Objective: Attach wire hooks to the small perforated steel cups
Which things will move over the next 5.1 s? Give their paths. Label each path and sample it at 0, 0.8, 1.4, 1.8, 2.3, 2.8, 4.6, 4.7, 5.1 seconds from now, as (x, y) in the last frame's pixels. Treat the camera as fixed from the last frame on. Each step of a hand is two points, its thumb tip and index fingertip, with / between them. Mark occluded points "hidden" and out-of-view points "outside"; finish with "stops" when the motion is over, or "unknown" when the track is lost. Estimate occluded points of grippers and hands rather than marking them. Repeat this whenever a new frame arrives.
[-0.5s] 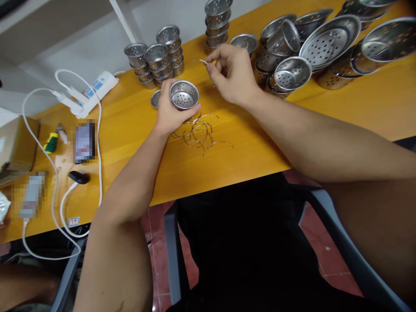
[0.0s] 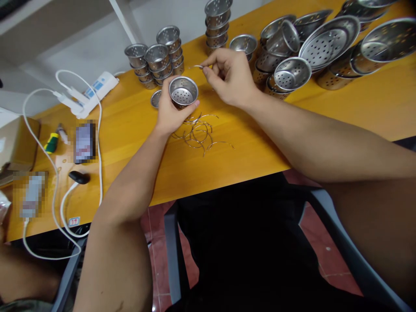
thin curved wire hook: (202, 66) (201, 65) (201, 65) (201, 66) (194, 79) (199, 81) (192, 87) stops
right hand: (199, 73)/(202, 73) (198, 71)/(201, 71) (200, 71)/(200, 71) (196, 71)/(200, 72) (190, 85)/(194, 85) (189, 88)/(197, 92) (189, 86)/(190, 89) (190, 89)/(189, 88) (185, 98)/(197, 93)

